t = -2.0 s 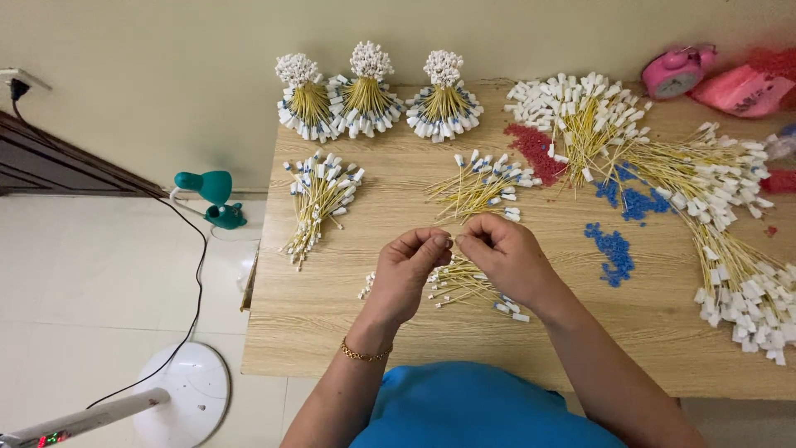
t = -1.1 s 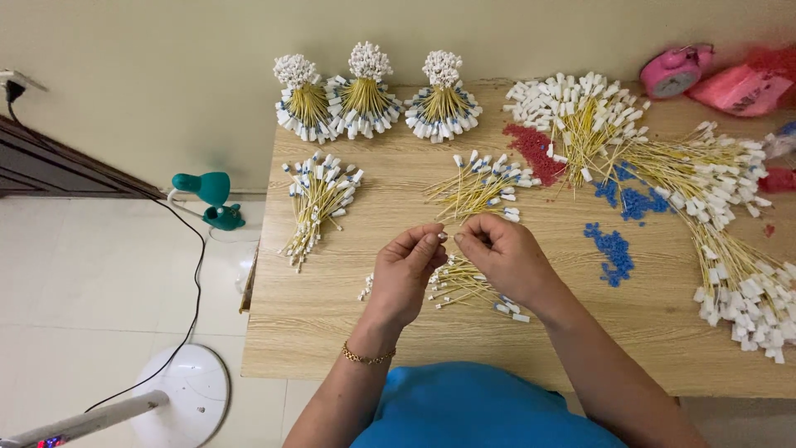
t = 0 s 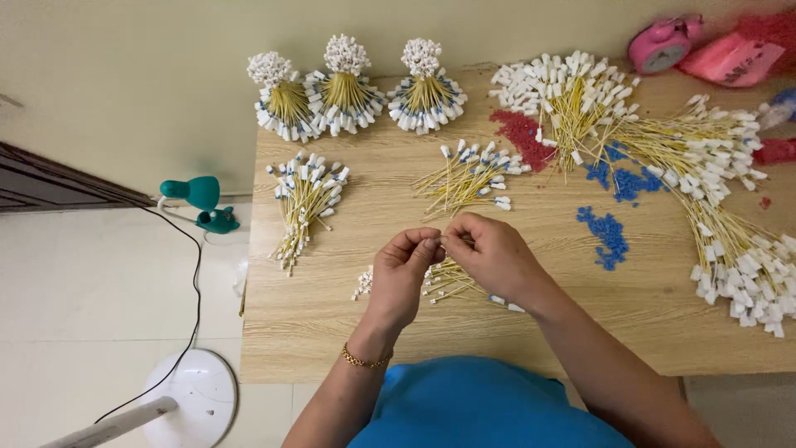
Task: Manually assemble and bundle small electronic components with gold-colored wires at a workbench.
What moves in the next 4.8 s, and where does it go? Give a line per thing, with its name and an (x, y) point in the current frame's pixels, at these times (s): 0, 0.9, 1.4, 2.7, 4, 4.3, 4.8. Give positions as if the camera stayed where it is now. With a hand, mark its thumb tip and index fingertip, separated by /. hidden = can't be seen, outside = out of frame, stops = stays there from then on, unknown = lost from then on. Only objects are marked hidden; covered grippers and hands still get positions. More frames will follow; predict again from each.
yellow wire with white and blue connector: hidden (439, 217) (420, 211) (436, 230) (439, 236) (436, 245) (451, 253)
left hand: (431, 241)/(438, 235) (418, 250)/(418, 242) (412, 204)/(424, 204) (430, 236)/(435, 238) (421, 240)/(426, 234) (423, 253)/(428, 247) (382, 272)/(377, 262)
right hand: (446, 241)/(450, 246) (451, 213)/(463, 222) (433, 255)/(447, 257) (445, 236)/(447, 217) (445, 239)/(450, 240) (441, 247)/(445, 250) (452, 254)/(456, 258)

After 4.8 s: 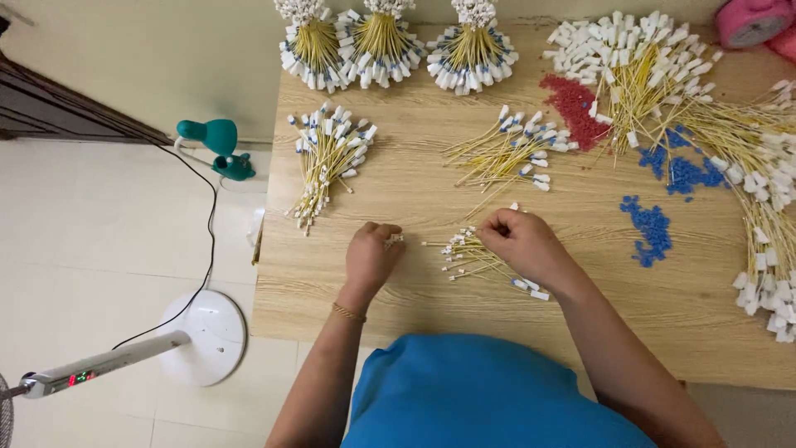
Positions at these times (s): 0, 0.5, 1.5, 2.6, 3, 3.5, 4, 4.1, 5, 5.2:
yellow wire with white and blue connector: hidden hidden hidden (487, 201) (485, 193) (511, 203) (481, 216) (480, 215) (476, 211) (476, 210)
left hand: (401, 241)/(397, 231) (413, 228)/(409, 222) (460, 228)/(465, 218) (448, 244)/(447, 235) (463, 217)/(457, 201) (462, 215)/(466, 217) (472, 220)/(469, 215) (471, 220)/(469, 215) (463, 211)/(467, 215) (462, 211)/(467, 214)
right hand: (480, 232)/(483, 236) (482, 231)/(486, 236) (485, 232)/(489, 234) (519, 186)/(512, 176) (513, 187)/(511, 177) (549, 206)/(555, 188) (484, 225)/(486, 214) (483, 227)/(484, 216) (484, 219)/(484, 211) (483, 215)/(483, 217)

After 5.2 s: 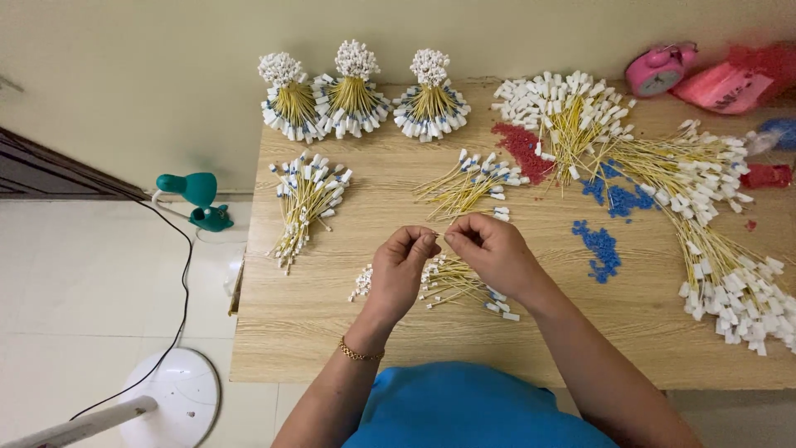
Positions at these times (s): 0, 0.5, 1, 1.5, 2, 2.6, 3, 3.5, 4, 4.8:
yellow wire with white and blue connector: (443, 235) (444, 236) (455, 274) (455, 272) (446, 249) (450, 245) (448, 245) (449, 247) (450, 250) (448, 262)
small white plastic cap: hidden hidden hidden hidden hidden (441, 244) (439, 244) (437, 244) (440, 247) (444, 262)
left hand: (431, 238)/(436, 240) (431, 239)/(435, 238) (388, 270)/(383, 261) (369, 266)/(366, 267) (418, 243)/(423, 241) (434, 248)/(441, 246) (433, 245)/(439, 249) (424, 242)/(436, 237) (429, 246)/(438, 241) (437, 262)/(443, 260)
right hand: (449, 239)/(450, 241) (450, 240)/(451, 246) (460, 278)/(464, 280) (456, 275)/(461, 280) (453, 250)/(456, 256) (456, 253)/(460, 254) (452, 251)/(457, 250) (455, 251)/(459, 252) (454, 256)/(461, 256) (450, 262)/(454, 264)

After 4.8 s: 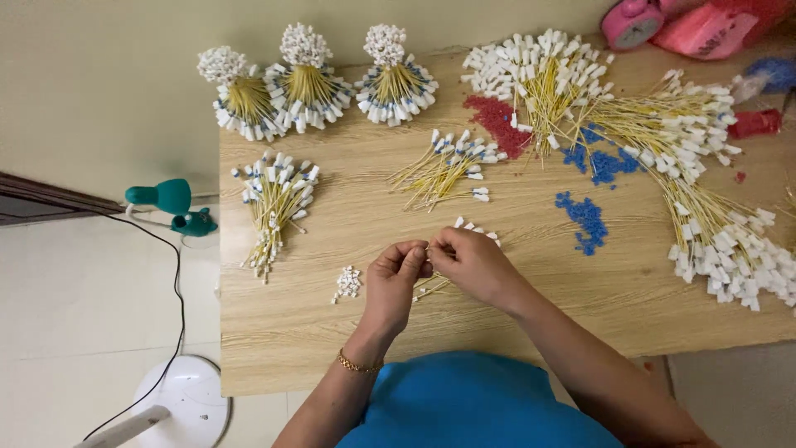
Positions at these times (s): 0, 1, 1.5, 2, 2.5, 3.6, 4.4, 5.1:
yellow wire with white and blue connector: (458, 197) (461, 202) (438, 230) (434, 232) (421, 232) (422, 240) (435, 259) (429, 240)
left hand: (419, 250)/(426, 247) (413, 248)/(419, 244) (434, 242)/(426, 217) (398, 242)/(406, 244) (393, 235)/(405, 230) (403, 242)/(409, 245) (367, 273)/(362, 267) (406, 242)/(405, 228)
right hand: (431, 251)/(436, 252) (482, 209)/(487, 201) (456, 238)/(450, 216) (467, 238)/(472, 208) (430, 239)/(436, 237) (428, 246)/(433, 248) (436, 263)/(442, 265) (437, 243)/(442, 248)

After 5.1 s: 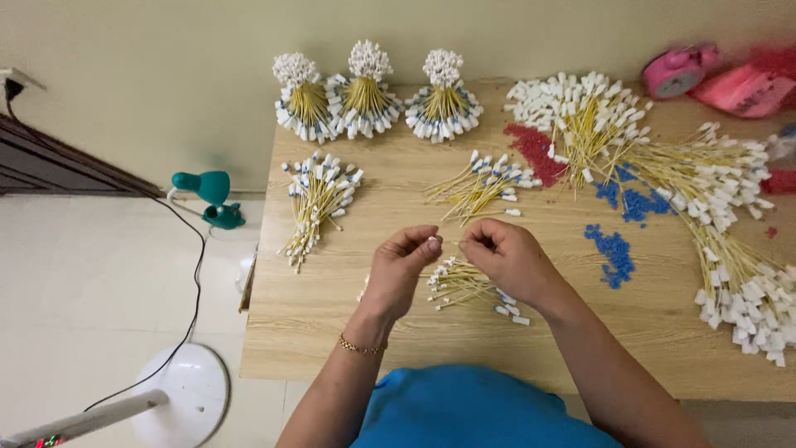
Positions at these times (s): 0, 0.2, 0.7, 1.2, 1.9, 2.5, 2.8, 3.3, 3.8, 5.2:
yellow wire with white and blue connector: (456, 243) (458, 246) (459, 242) (461, 247) (463, 246) (463, 250) (465, 259) hidden hidden hidden
yellow wire with white and blue connector: (490, 213) (490, 213) (490, 213) (490, 213) (490, 213) (490, 213) (490, 213) (478, 215) (489, 228) (459, 239)
small white plastic cap: (433, 239) (444, 241) (444, 239) (448, 244) (452, 244) (455, 249) hidden hidden hidden hidden
left hand: (433, 244)/(433, 231) (437, 245)/(439, 236) (435, 245)/(437, 236) (439, 249)/(442, 238) (442, 248)/(446, 238) (449, 253)/(453, 246) (449, 263)/(453, 258) (441, 247)/(436, 235) (463, 243)/(466, 243) (447, 239)/(449, 240)
right hand: (464, 245)/(467, 251) (464, 248)/(465, 251) (464, 248)/(470, 245) (463, 252)/(470, 251) (464, 251)/(474, 247) (463, 248)/(465, 254) (466, 251)/(471, 256) (500, 222)/(502, 216) (517, 232)/(520, 222) (468, 240)/(471, 240)

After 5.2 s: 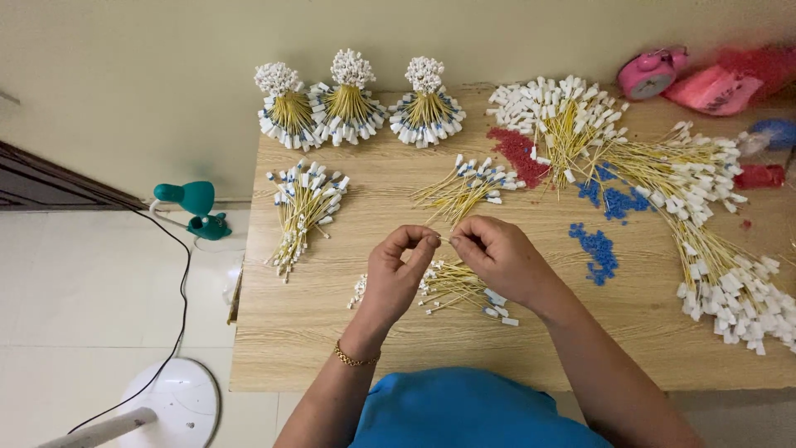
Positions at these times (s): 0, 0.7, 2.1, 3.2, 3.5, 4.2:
yellow wire with white and blue connector: (446, 240) (453, 251) (447, 251) (453, 253) stops
small white plastic cap: hidden hidden (425, 245) (441, 251) stops
left hand: (434, 241)/(436, 241) (356, 273)/(350, 268) (418, 249)/(419, 239) (430, 257)/(435, 247) (433, 257)/(440, 247) (436, 259)/(440, 251)
right hand: (455, 241)/(458, 241) (456, 253)/(459, 258) stops

